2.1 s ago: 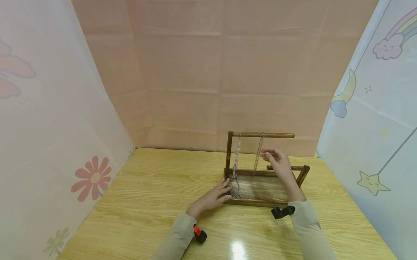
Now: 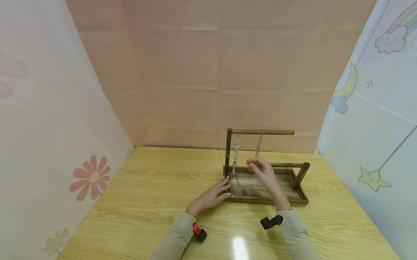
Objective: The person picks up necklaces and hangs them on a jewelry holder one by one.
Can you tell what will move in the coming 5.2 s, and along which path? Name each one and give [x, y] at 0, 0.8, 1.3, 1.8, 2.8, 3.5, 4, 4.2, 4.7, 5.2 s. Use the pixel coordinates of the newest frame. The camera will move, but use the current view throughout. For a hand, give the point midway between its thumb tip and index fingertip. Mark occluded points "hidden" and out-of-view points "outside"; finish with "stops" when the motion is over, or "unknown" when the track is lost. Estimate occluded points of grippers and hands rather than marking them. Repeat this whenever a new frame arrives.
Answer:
right hand: [253, 164] [248, 169] [247, 171] [246, 175] [243, 181] [243, 184] [242, 185] [242, 185] [243, 185] [242, 181]

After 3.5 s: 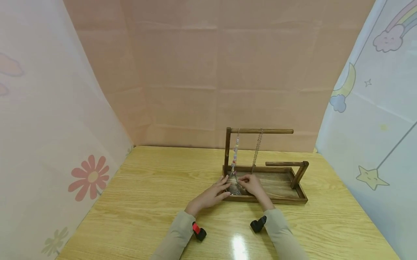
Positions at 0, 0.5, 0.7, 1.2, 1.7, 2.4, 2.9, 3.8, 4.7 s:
right hand: [242, 183] [241, 184] [241, 184] [242, 184] [242, 180] [243, 175] [242, 171] [243, 166] [246, 164]

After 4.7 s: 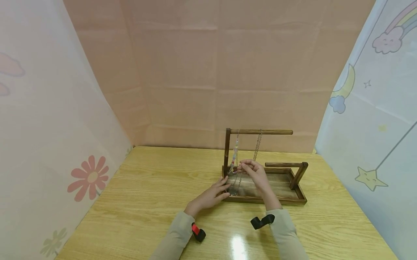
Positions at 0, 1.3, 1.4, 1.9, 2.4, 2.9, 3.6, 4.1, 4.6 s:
thin silver pendant necklace: [238, 182] [241, 180] [241, 180] [244, 177] [246, 174] [248, 172] [250, 169] [250, 167] [253, 164]
right hand: [245, 165] [250, 162] [250, 162] [253, 159] [254, 155] [256, 152] [258, 149] [259, 146] [262, 144]

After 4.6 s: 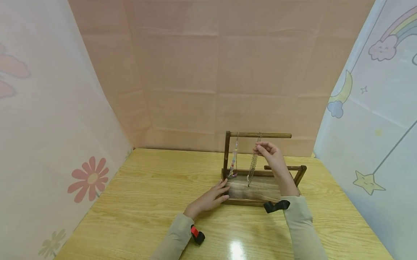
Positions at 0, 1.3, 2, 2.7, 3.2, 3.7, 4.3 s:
thin silver pendant necklace: [252, 166] [262, 161] [272, 160] [281, 161] [285, 159] [286, 156] [287, 153]
right hand: [261, 147] [273, 140] [282, 140] [292, 141] [297, 139] [300, 136] [300, 132]

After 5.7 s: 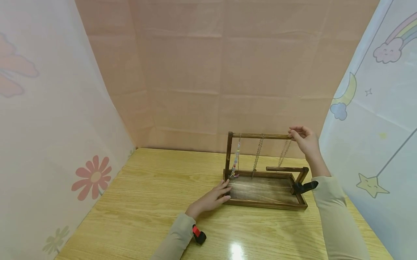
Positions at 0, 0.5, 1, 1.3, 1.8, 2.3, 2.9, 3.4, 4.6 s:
right hand: [296, 130] [292, 130] [291, 132] [290, 133] [288, 135] [289, 138] [287, 142] [288, 144] [279, 155]

